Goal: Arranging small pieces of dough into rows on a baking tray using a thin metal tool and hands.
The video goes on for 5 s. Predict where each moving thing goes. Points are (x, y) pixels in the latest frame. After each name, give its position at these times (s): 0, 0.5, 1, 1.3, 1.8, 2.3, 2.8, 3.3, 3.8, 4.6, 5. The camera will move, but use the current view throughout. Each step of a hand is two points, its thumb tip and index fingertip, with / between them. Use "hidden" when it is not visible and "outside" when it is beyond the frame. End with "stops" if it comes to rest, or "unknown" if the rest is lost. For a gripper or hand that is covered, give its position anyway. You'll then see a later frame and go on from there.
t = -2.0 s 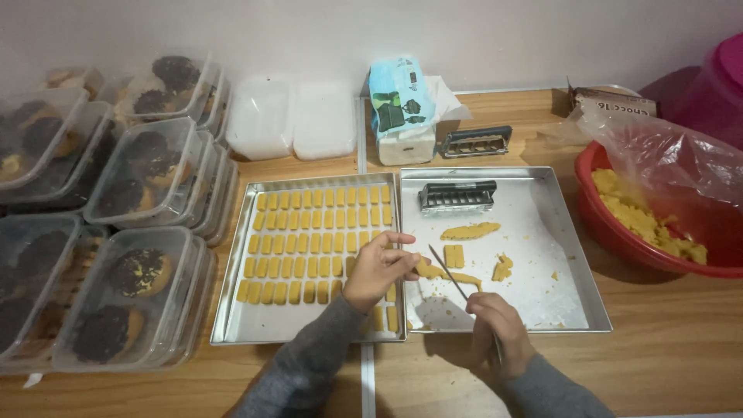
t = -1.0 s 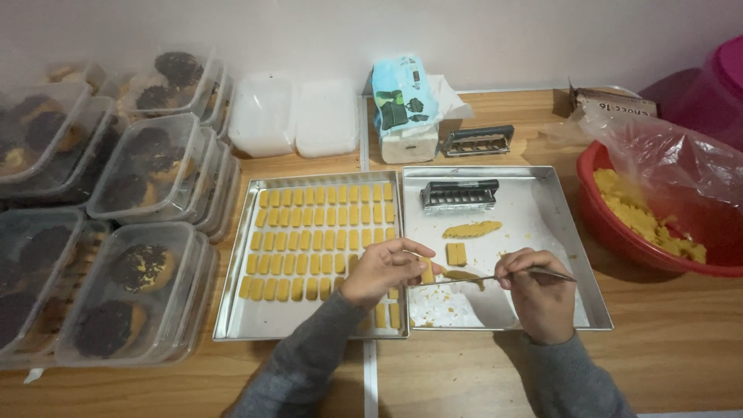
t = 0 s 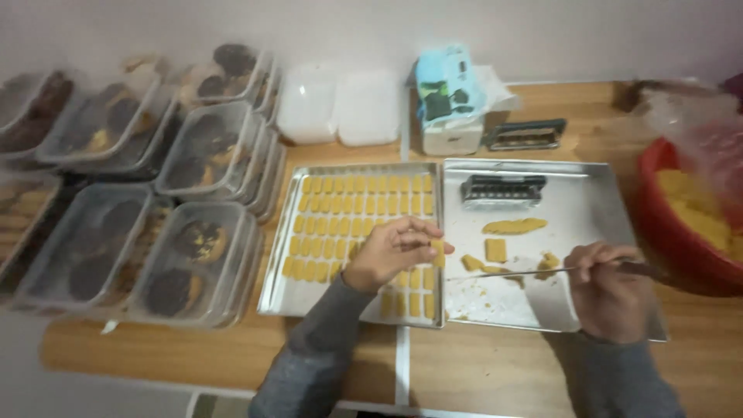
thin metal knife: (557, 271) (553, 271) (550, 272) (551, 272) (552, 271) (550, 270) (550, 270) (550, 269) (550, 268) (606, 249) (552, 292)
small rectangular dough piece: (438, 252) hidden hidden hidden hidden hidden hidden hidden hidden (372, 302) (372, 302)
left hand: (436, 252)/(437, 239) (374, 284)/(377, 275) (369, 300)/(372, 295) (365, 299)/(374, 290) (365, 313)/(369, 295) (368, 315)/(367, 299) (368, 313)/(363, 303) (371, 315)/(364, 301) (372, 314)/(364, 299) (337, 244)/(329, 240) (458, 309)/(455, 321)
right hand: (597, 271)/(602, 264) (585, 263)/(590, 262) (584, 261)/(589, 264) (589, 258)/(590, 262) (587, 258)/(590, 261) (586, 259)/(588, 261) (585, 260)/(587, 261) (585, 258)/(588, 262) (586, 259)/(588, 260) (646, 251)/(645, 250) (558, 327)/(555, 301)

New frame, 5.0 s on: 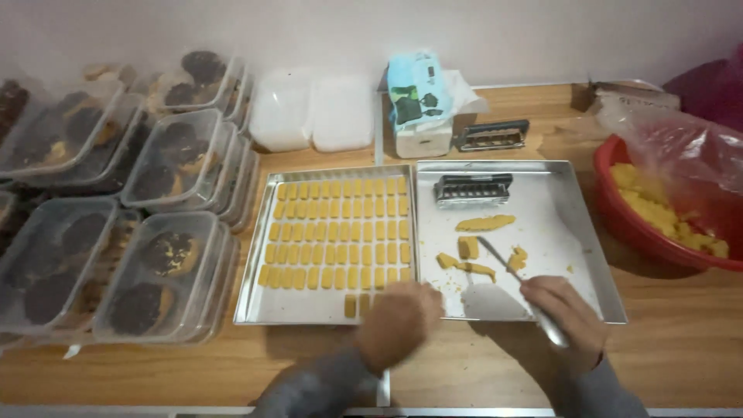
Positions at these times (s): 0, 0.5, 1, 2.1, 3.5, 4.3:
thin metal knife: (520, 282) (536, 285) (477, 262) (486, 276) (511, 280) (557, 305)
thin ragged dough scrap strip: (467, 266) (467, 266) (462, 265) (474, 267) (486, 272) (500, 278)
left hand: (434, 304)/(432, 316) (461, 324)/(465, 304) (466, 326)/(455, 305) (461, 324)/(453, 314) (464, 323)/(450, 318) (461, 320)/(444, 315)
right hand: (527, 315)/(524, 290) (560, 284)/(549, 289) (494, 259)/(488, 251) (504, 276)/(497, 269) (535, 279)/(530, 271) (578, 305)/(563, 300)

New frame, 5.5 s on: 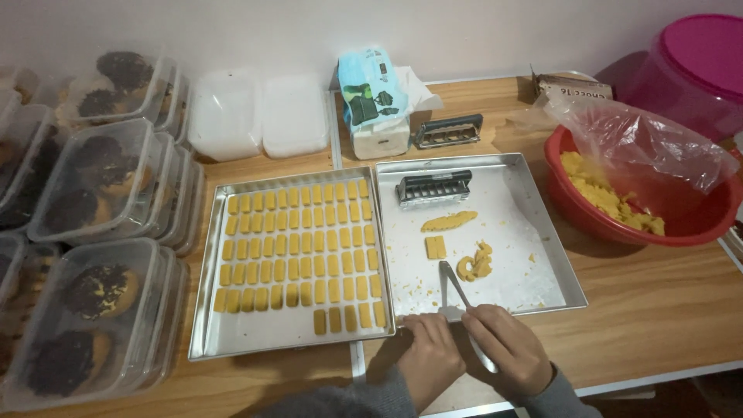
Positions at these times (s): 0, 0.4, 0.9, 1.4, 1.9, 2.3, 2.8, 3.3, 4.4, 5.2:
thin metal knife: (467, 307) (464, 306) (461, 305) (462, 287) (465, 276) (460, 301) (450, 290) (463, 233) (453, 253) (452, 256)
small rectangular dough piece: (440, 247) (440, 247) (440, 247) (440, 240) (444, 234) (426, 255) (394, 247) (389, 247) (394, 262) (392, 265)
left hand: (443, 328)/(423, 320) (441, 325)/(423, 318) (443, 323)/(427, 316) (437, 326)/(427, 319) (436, 327)/(435, 328) (393, 260)/(429, 235) (395, 257)/(393, 247) (398, 257)/(388, 244) (397, 260)/(380, 224) (398, 260)/(379, 225)
right hand: (461, 345)/(466, 319) (460, 342)/(462, 317) (454, 339)/(458, 314) (456, 317)/(460, 294) (459, 320)/(467, 291) (473, 339)/(465, 322) (455, 332)/(455, 307) (476, 240)/(467, 232) (473, 257)/(468, 255) (469, 263)/(468, 259)

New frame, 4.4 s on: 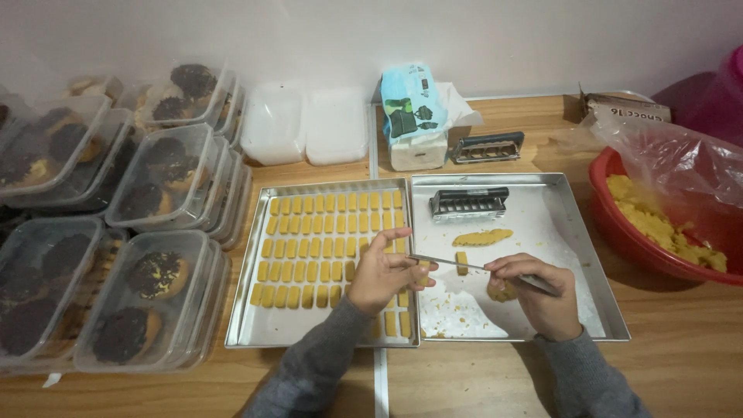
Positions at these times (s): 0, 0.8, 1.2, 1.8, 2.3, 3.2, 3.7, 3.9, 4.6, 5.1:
thin metal knife: (483, 269) (482, 272) (481, 270) (484, 269) (488, 271) (493, 282) (491, 280) (492, 280) (465, 292) (467, 291)
left hand: (426, 271)/(412, 235) (426, 271)/(410, 236) (422, 266)/(410, 235) (423, 265)/(412, 234) (424, 267)/(415, 237) (431, 271)/(431, 253) (427, 263)/(433, 251) (425, 262)/(431, 249) (422, 261)/(411, 231) (422, 260)/(420, 246)
right hand: (504, 275)/(499, 272) (500, 280)/(498, 276) (500, 281)/(501, 280) (498, 286)/(505, 277) (505, 281)/(507, 279) (513, 286)/(512, 284) (509, 284)/(507, 283) (509, 283)/(508, 283) (487, 314)/(478, 306) (483, 328)/(475, 309)

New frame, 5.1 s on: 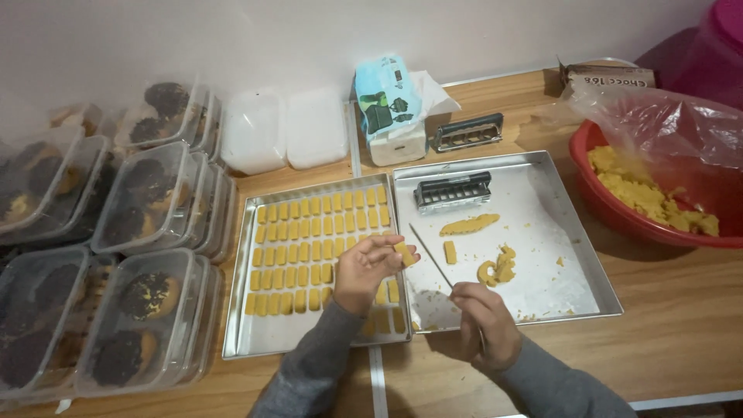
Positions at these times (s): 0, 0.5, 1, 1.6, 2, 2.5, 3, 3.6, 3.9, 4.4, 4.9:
thin metal knife: (449, 282) (461, 265) (481, 270) (479, 272) (482, 262) (478, 265) (478, 266) (493, 247) (482, 258) (452, 298) (445, 300)
small rectangular dough piece: (405, 253) (408, 266) (420, 285) (415, 285) (415, 275) (412, 269) (412, 268) (411, 267) (408, 261) stops
left hand: (403, 256)/(401, 242) (407, 261)/(408, 248) (424, 284)/(398, 227) (423, 282)/(400, 227) (407, 262)/(408, 240) (404, 259)/(401, 236) (406, 263)/(399, 236) (405, 257)/(400, 237) (396, 250)/(397, 235) stops
right hand: (468, 318)/(459, 299) (489, 283)/(476, 280) (504, 275)/(505, 276) (504, 278)/(504, 282) (495, 274)/(501, 269) (494, 274)/(495, 274) (497, 276)/(496, 278) (514, 252)/(510, 251) (511, 269)/(497, 268) (467, 329)/(473, 341) (452, 323)/(458, 333)

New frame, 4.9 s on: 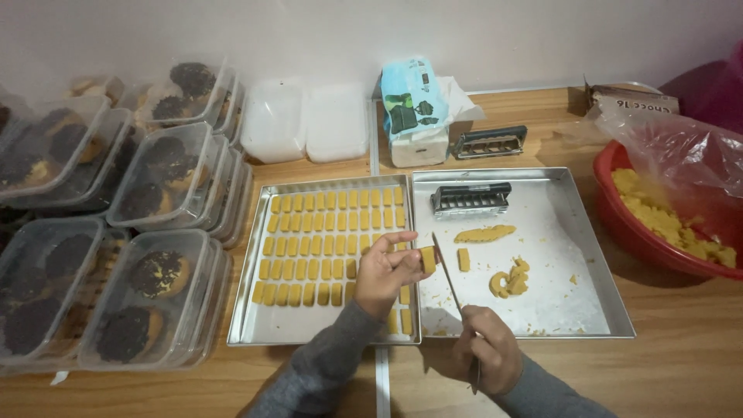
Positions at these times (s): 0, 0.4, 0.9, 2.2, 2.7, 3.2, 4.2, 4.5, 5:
thin metal knife: (459, 307) (461, 305) (461, 307) (468, 297) (465, 302) (462, 308) (504, 260) (493, 275) (492, 276)
small rectangular dough piece: (428, 260) (431, 260) (431, 260) (431, 264) (430, 264) (428, 261) (429, 269) (431, 275) (431, 276)
left hand: (419, 254)/(416, 238) (422, 257)/(418, 237) (423, 259)/(418, 239) (417, 253)/(421, 242) (419, 254)/(419, 243) (421, 258)/(416, 241) (428, 265)/(418, 242) (432, 269)/(419, 241) (433, 270)/(418, 241)
right hand: (463, 330)/(470, 341) (472, 329)/(473, 345) (466, 331)/(474, 349) (473, 324)/(479, 336) (473, 339)/(476, 350) (474, 332)/(476, 352) (520, 269)/(518, 266) (511, 283)/(509, 281) (508, 286)/(507, 285)

